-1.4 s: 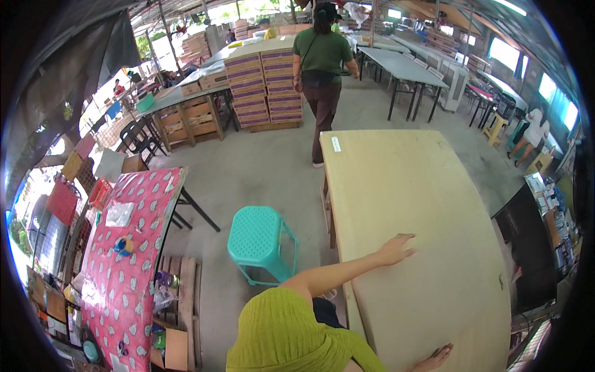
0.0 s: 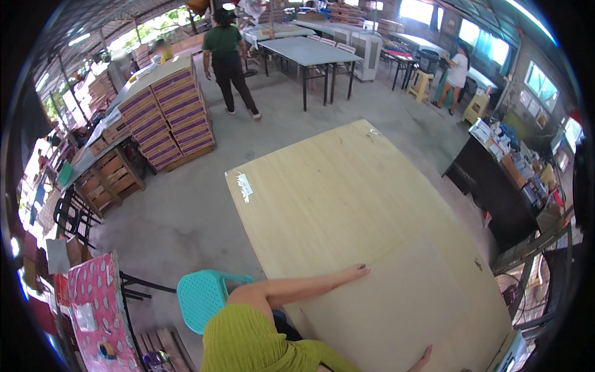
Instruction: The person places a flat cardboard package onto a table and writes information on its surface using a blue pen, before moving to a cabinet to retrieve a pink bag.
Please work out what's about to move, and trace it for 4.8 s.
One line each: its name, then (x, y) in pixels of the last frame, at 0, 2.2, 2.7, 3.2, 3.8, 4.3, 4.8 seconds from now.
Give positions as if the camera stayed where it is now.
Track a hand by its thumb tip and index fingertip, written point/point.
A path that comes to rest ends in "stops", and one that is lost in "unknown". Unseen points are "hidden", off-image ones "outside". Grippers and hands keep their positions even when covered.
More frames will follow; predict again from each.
flat cardboard package: (386, 307) hidden hidden (312, 191) stops
left hand: (370, 269)/(367, 266) (358, 348)/(376, 338) unknown
right hand: (432, 344)/(429, 337) outside (199, 353)/(199, 352) outside outside outside outside

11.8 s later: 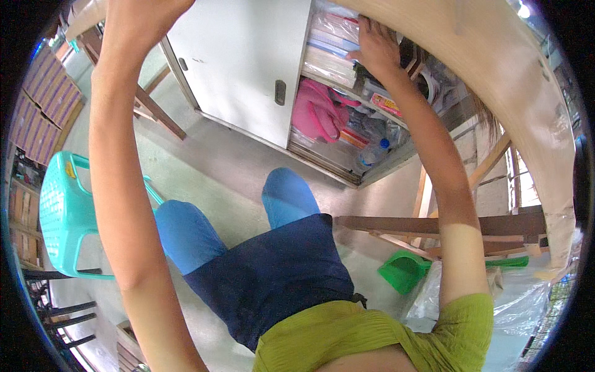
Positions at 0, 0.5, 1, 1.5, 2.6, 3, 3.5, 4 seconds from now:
pink bag: (317, 112) (317, 112) (317, 112) (317, 112) (317, 112) (317, 112) (317, 103) (304, 114)
right hand: (350, 56)/(360, 21) (361, 35)/(364, 11) (381, 39)/(388, 15) (379, 42)/(385, 20) (367, 54)/(371, 37) (353, 124)/(365, 114) (279, 105)/(287, 90) (309, 143)/(331, 125)

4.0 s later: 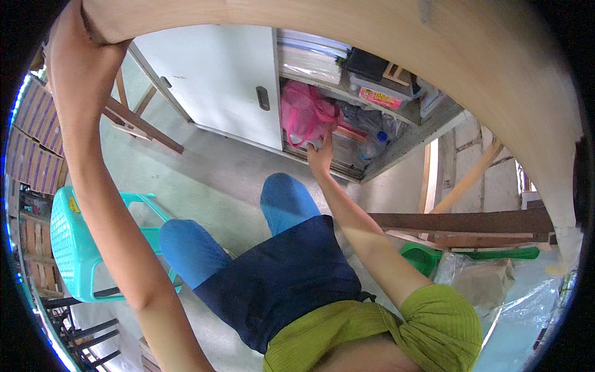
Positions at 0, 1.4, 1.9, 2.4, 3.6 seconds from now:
pink bag: (306, 113) (309, 118) (318, 139) (318, 139) hidden
white sliding cabinet door: (223, 82) (223, 82) (225, 123) (243, 111) (309, 95)
right hand: (315, 142)/(336, 121) (292, 109)/(289, 105) (261, 116)/(240, 94) (286, 90)/(268, 57) (363, 138)/(361, 129)

